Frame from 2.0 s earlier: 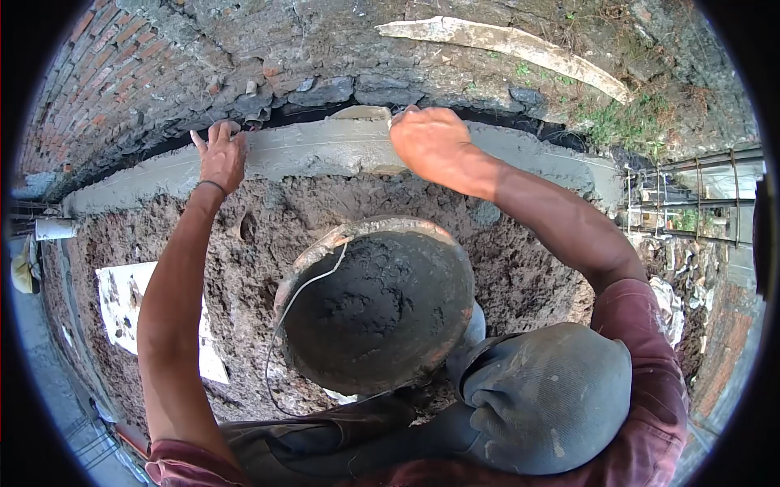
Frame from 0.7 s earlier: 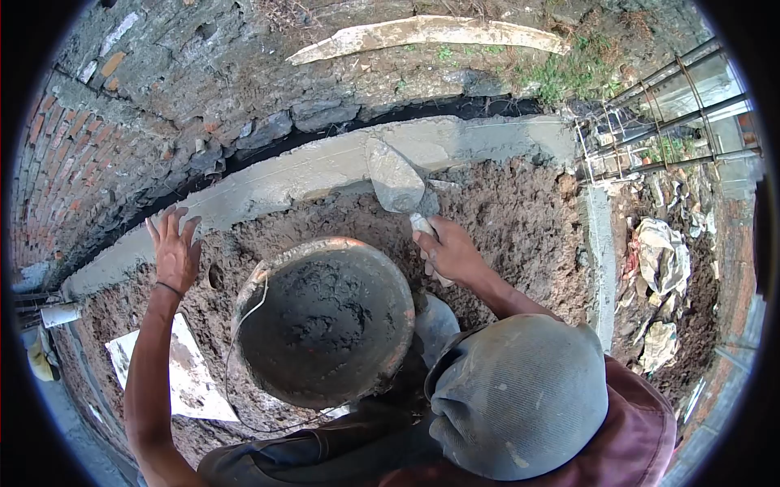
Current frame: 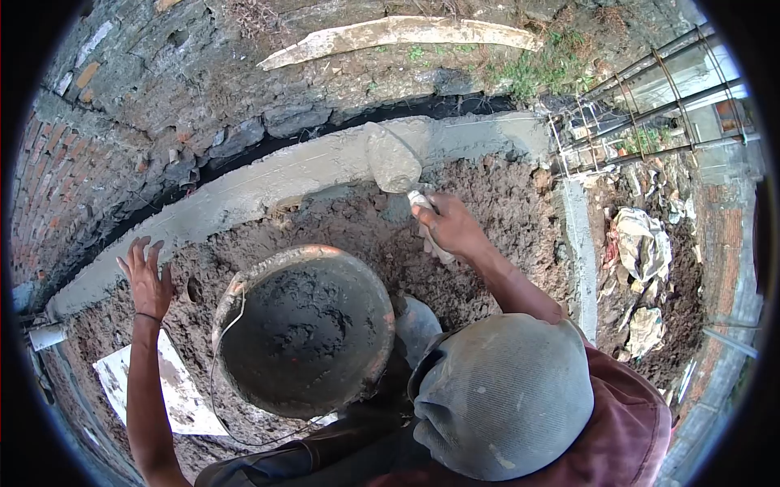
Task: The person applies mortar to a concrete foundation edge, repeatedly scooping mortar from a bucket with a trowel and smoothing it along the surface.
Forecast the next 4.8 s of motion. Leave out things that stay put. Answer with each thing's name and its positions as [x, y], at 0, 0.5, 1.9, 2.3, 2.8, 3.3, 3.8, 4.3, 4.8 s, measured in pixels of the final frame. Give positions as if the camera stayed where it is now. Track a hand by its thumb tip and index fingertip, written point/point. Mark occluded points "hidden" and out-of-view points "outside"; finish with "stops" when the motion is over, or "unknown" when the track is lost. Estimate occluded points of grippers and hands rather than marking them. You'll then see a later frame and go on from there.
steel trowel with wooden handle: [403, 179] [461, 177] [351, 332] [368, 316] [518, 206] [544, 174] [530, 152] [524, 178] [512, 172]
mortar bucket with wire handle: [305, 331] [305, 331] [333, 317] [304, 331] stops
left hand: [162, 266]/[158, 240] [160, 299]/[179, 293] [261, 321]/[238, 335] [203, 314]/[196, 309] [237, 178]/[234, 166] [237, 184]/[234, 173] [230, 167]/[227, 160] stops
right hand: [417, 205]/[423, 217] [516, 219]/[502, 176] [390, 324]/[384, 307] [427, 314]/[407, 300] [537, 232]/[530, 228] [554, 202]/[548, 201] [533, 186]/[540, 180] [541, 199]/[533, 204] [532, 190]/[524, 200]

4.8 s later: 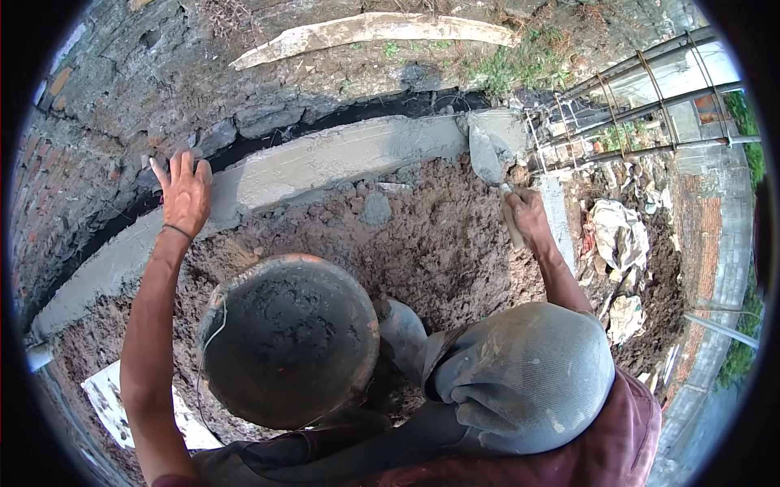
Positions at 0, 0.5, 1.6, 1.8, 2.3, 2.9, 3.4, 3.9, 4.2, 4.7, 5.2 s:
steel trowel with wooden handle: [491, 172] [485, 169] [499, 172] [492, 174] [474, 166] [509, 185] [465, 171] [297, 316] [319, 300] [353, 331] [361, 345]
mortar bucket with wire handle: [289, 341] [289, 341] [289, 341] [289, 341] [289, 341] [289, 341] [289, 341] [287, 341] [325, 325] [325, 328] [319, 329]
left hand: [201, 177]/[198, 167] [201, 175]/[198, 166] [206, 180]/[204, 175] [206, 183]/[203, 173] [206, 181]/[203, 176] [193, 195]/[186, 184] [162, 264]/[163, 264] [217, 392]/[211, 387] [277, 360]/[255, 372] [274, 351]/[256, 361] [251, 348]/[233, 358]
right hand: [511, 190]/[503, 199] [503, 188]/[496, 194] [517, 184]/[509, 191] [510, 188]/[500, 197] [491, 185]/[489, 188] [517, 203]/[511, 214] [487, 203]/[485, 201] [375, 306]/[355, 283] [365, 298]/[360, 283] [401, 317]/[405, 313] [413, 341]/[400, 334]

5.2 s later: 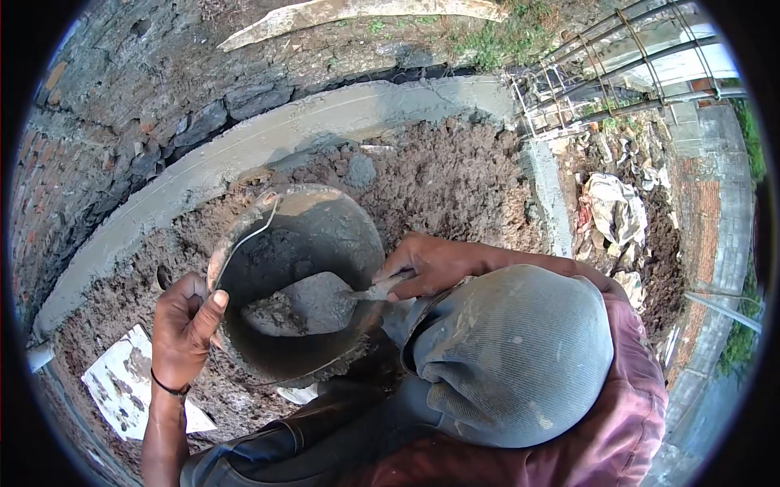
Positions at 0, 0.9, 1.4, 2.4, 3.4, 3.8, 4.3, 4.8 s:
steel trowel with wooden handle: [341, 300] [527, 111] [511, 129] [510, 120] [511, 116] [499, 119] [510, 124] [475, 134]
mortar bucket with wire handle: [299, 285] [279, 292] stops
left hand: [222, 293]/[208, 309] [192, 304]/[181, 318] stops
right hand: [395, 294]/[383, 288] [531, 144]/[539, 135] [528, 152]/[531, 151] [527, 143]/[524, 137] [526, 135]/[531, 135] [511, 138]/[517, 135] [522, 155]/[539, 142] [492, 152]/[492, 150]

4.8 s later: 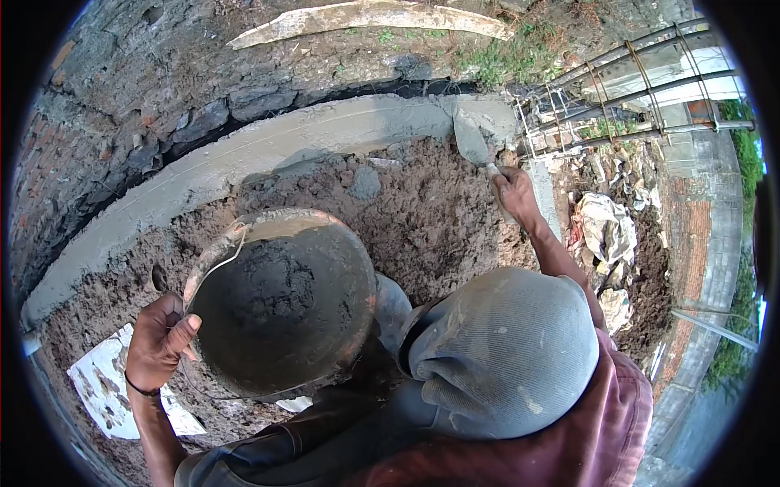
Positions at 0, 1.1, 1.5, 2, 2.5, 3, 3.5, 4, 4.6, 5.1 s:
steel trowel with wooden handle: [479, 153] [333, 282] [331, 302] [375, 256] [457, 153] [460, 154] [468, 167] [460, 152] [471, 150] [474, 167]
mortar bucket with wire handle: [280, 303] [306, 293] [304, 296] [276, 305] [273, 306] stops
left hand: [196, 313]/[182, 328] [256, 288]/[230, 307] [251, 290]/[232, 310] [188, 314]/[182, 324] [184, 318]/[178, 329] [184, 316]/[176, 326] [183, 316]/[177, 327] [180, 321]/[176, 327] [170, 165]/[165, 154] [198, 161]/[197, 151]
right hand: [495, 173]/[495, 170] [381, 279]/[372, 270] [386, 291]/[375, 280] [436, 271]/[420, 254] [491, 161]/[477, 169] [497, 169]/[474, 179] [485, 197]/[486, 202] [475, 174]/[481, 175] [485, 171]/[489, 180] [484, 187]/[486, 206]

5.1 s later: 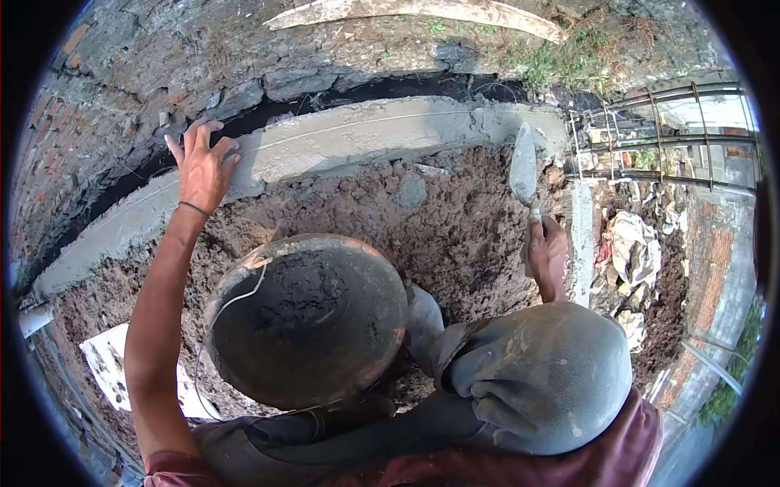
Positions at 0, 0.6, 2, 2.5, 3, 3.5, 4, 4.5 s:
steel trowel with wooden handle: [526, 190] [511, 166] [530, 157] [556, 175] [529, 161] [463, 202] [399, 276] [358, 286]
mortar bucket with wire handle: [306, 321] [306, 321] [306, 321] [306, 321] [306, 321] [306, 321] [301, 323] [341, 308]
left hand: [229, 157]/[229, 145] [224, 149]/[222, 139] [228, 156]/[226, 148] [229, 158]/[226, 149] [221, 166]/[217, 152] [207, 164]/[202, 150] [210, 348]/[204, 318] [278, 305]/[262, 301]
right hand: [535, 214]/[533, 232] [525, 189]/[522, 201] [538, 183]/[540, 189] [561, 193]/[552, 197] [524, 172]/[517, 180] [459, 223]/[453, 226] [486, 287]/[462, 262] [406, 292]/[401, 275]

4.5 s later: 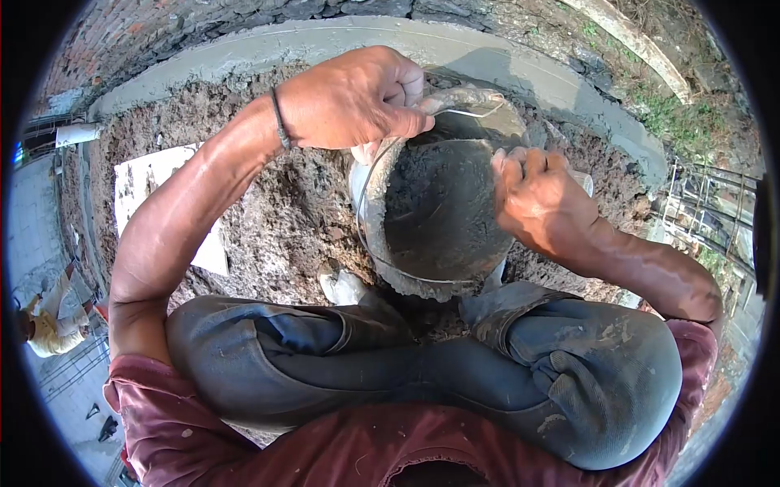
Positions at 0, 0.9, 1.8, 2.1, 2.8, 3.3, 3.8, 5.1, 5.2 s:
steel trowel with wooden handle: [483, 170] [508, 209] [632, 167] [608, 161] [621, 171] [605, 156] [617, 156] [634, 167] [617, 159]
mortar bucket with wire handle: [444, 194] [422, 190] [406, 188] stops
left hand: [425, 126]/[404, 120] [370, 124]/[344, 109] [339, 122]/[319, 112] [336, 123]/[318, 112] [332, 125]/[317, 111] [359, 34]/[341, 38] [351, 23]/[354, 13] [342, 6]/outside [341, 6]/outside
right hand: [524, 197]/[528, 179] [558, 254]/[549, 230] [638, 194]/[627, 193] [617, 189]/[614, 195] [623, 196]/[621, 201] [613, 186]/[610, 194] [623, 182]/[618, 195] [636, 190]/[626, 203] [623, 188]/[614, 201]

